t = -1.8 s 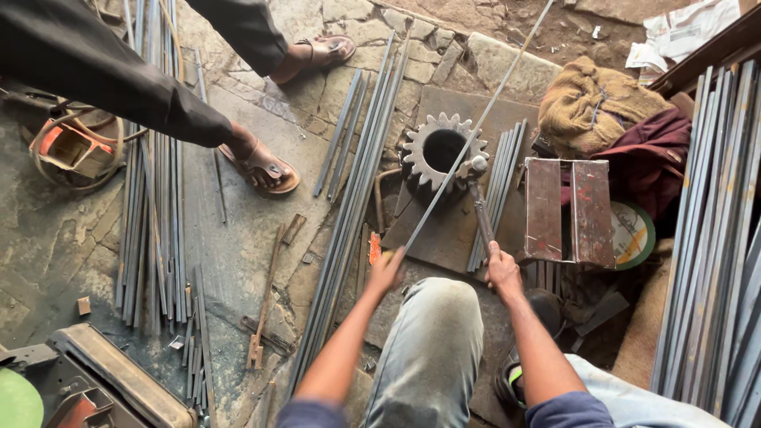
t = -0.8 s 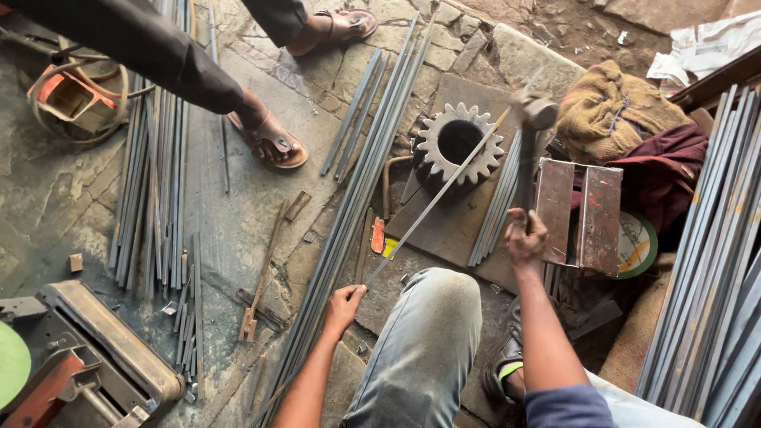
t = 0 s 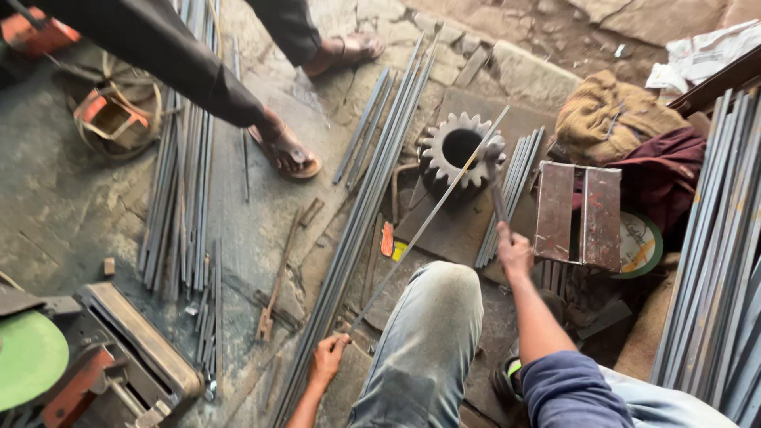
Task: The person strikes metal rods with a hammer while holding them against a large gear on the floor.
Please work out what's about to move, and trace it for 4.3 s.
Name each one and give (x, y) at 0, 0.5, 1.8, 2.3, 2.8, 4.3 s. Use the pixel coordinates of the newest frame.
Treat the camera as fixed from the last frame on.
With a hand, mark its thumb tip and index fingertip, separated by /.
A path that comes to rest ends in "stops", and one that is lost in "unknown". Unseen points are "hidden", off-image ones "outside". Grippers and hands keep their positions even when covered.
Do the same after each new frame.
ball-peen hammer: (498, 200) (492, 201) (493, 204) (494, 205) (498, 199) (527, 199)
long square steel rod: (398, 264) (469, 145) (389, 227) (400, 235) (360, 252) (382, 259)
left hand: (348, 334)/(349, 338) (391, 237)/(396, 238) (350, 258)/(360, 253) (347, 301)/(338, 305) (352, 265)/(342, 268) (328, 327)/(323, 335)
right hand: (500, 222)/(501, 243) (497, 225)/(498, 246) (498, 231)/(497, 253) (499, 229)/(499, 252) (500, 231)/(499, 259) (527, 233)/(509, 253)

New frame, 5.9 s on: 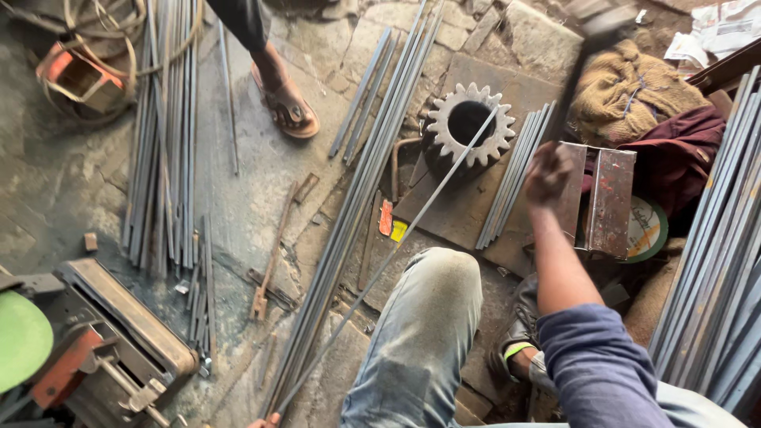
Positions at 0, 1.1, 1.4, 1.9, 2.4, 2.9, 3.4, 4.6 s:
ball-peen hammer: (573, 86) (511, 190) (509, 185) (511, 186) (514, 174) (528, 195) (556, 134) (511, 180)
long square steel rod: (386, 262) (535, 149) (651, 145) (660, 134) (543, 139) (467, 179) (450, 195) (614, 110)
left hand: (289, 394)/(276, 402) (513, 215)/(514, 230) (644, 158)/(663, 193) (648, 143)/(675, 179) (531, 179)/(540, 196) (372, 311)/(368, 326) (333, 375)/(327, 395) (565, 227)/(579, 243)
right hand: (549, 145)/(539, 161) (514, 221)/(509, 234) (551, 229)/(547, 219) (550, 225)/(532, 223) (515, 223)/(512, 242) (523, 224)/(510, 243) (536, 183)/(524, 187) (508, 224)/(515, 233)

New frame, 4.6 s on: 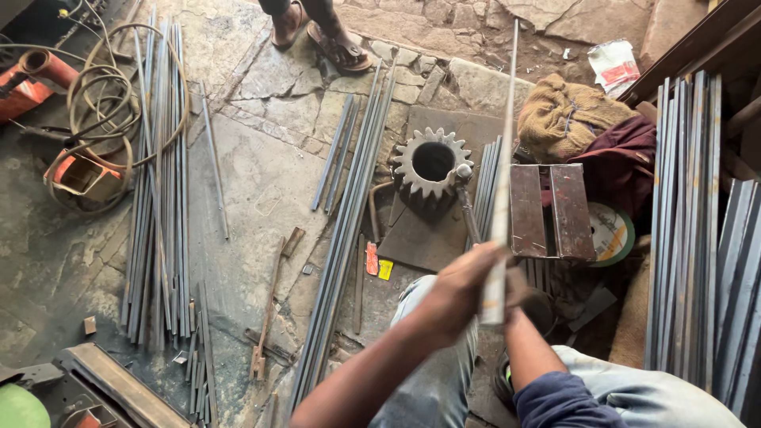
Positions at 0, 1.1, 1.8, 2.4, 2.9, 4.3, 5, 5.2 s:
ball-peen hammer: (468, 210) (471, 218) (478, 187) (498, 158) (480, 198) (469, 208) stops
long square steel rod: (507, 143) (462, 162) (427, 204) (398, 257) (400, 258) (586, 145) (481, 156) (442, 166)
left hand: (490, 247)/(508, 260) (435, 258)/(434, 278) (354, 337)/(346, 341) outside outside (600, 228)/(623, 262) (457, 227)/(469, 243) (390, 287)/(385, 300)
right hand: (473, 251)/(483, 259) (478, 244)/(475, 265) (478, 219)/(477, 233) (496, 209)/(488, 223) (478, 233)/(486, 247) (471, 243)/(475, 259) stops

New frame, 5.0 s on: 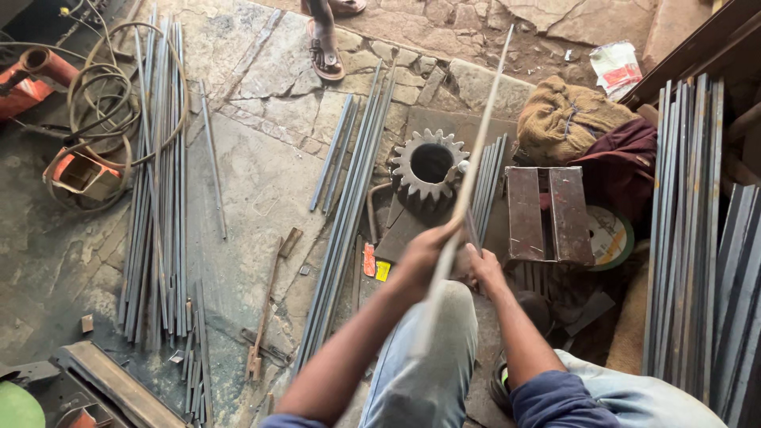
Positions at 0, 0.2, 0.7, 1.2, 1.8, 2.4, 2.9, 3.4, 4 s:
ball-peen hammer: (470, 220) (467, 215) (467, 211) (469, 219) (474, 180) (464, 197) (465, 211) stops
long square steel rod: (476, 160) (438, 169) (426, 206) (430, 188) (376, 277) (375, 293) (394, 254) (413, 218) (531, 186)
left hand: (451, 231)/(463, 247) (385, 290)/(380, 303) (374, 304)/(371, 323) (392, 258)/(390, 261) (340, 332)/(344, 339) (314, 400)/(319, 404) (373, 303)/(367, 297) (374, 299)/(378, 297) (539, 314)/(561, 243)
right hand: (467, 245)/(469, 262) (467, 244)/(469, 262) (470, 245)/(472, 265) (472, 245)/(469, 266) (476, 216)/(475, 230) (472, 224)/(473, 240) (473, 238)/(473, 263) stops

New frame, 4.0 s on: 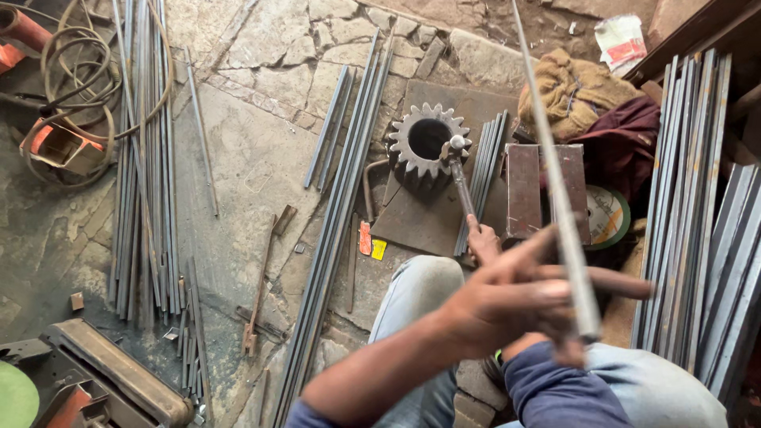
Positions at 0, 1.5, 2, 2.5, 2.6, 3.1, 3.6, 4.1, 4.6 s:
ball-peen hammer: (463, 188) (475, 216) (505, 165) (478, 180) (474, 190) (464, 188) (463, 189) (467, 176) (492, 159)
long square steel rod: (547, 149) (431, 162) (456, 123) (457, 130) (455, 130) (496, 115) (579, 67) (531, 105) (451, 134)
left hand: (553, 283)/(574, 211) (357, 300)/(354, 323) (424, 190)/(424, 208) (430, 182)/(427, 199) (427, 184)/(420, 197) (472, 195)/(483, 208) (577, 110)/(603, 131) (510, 151)/(531, 168) (411, 212)/(410, 225)
right hand: (470, 215)/(469, 238) (479, 242)/(470, 263) (496, 213)/(485, 221) (478, 217)/(478, 234) (477, 221)/(480, 240) (468, 231)/(471, 235) (473, 238)/(472, 250) (474, 238)/(469, 257) (489, 208)/(477, 224)

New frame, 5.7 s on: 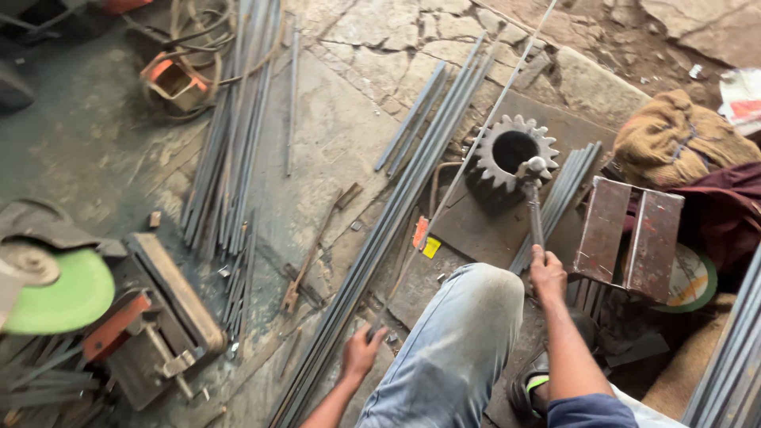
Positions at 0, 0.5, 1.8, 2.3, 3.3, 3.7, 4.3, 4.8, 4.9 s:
ball-peen hammer: (534, 214) (540, 204) (507, 260) (514, 269) (528, 269) (521, 275) (536, 294) (526, 323) (527, 350)
long square steel rod: (452, 190) (386, 230) hidden hidden hidden hidden hidden hidden hidden
long square steel rod: hidden hidden (260, 171) (271, 155) (364, 180) (478, 164) (649, 122) (655, 122) (647, 123)
long blue-grey steel rod: hidden hidden (260, 167) (268, 161) (315, 166) stops
left hand: (383, 328)/(373, 333) outside (267, 232)/(253, 234) (277, 219)/(268, 219) (327, 301)/(328, 313) (417, 283)/(414, 286) (633, 189)/(666, 183) (651, 171)/(677, 192) (636, 178)/(659, 200)
right hand: (538, 245)/(537, 264) (544, 235)/(542, 254) (532, 274)/(536, 291) (525, 296)/(527, 311) (536, 284)/(552, 270) (528, 292)/(542, 279) (533, 301)/(543, 293) (521, 329)/(530, 310) (517, 327)/(522, 318)

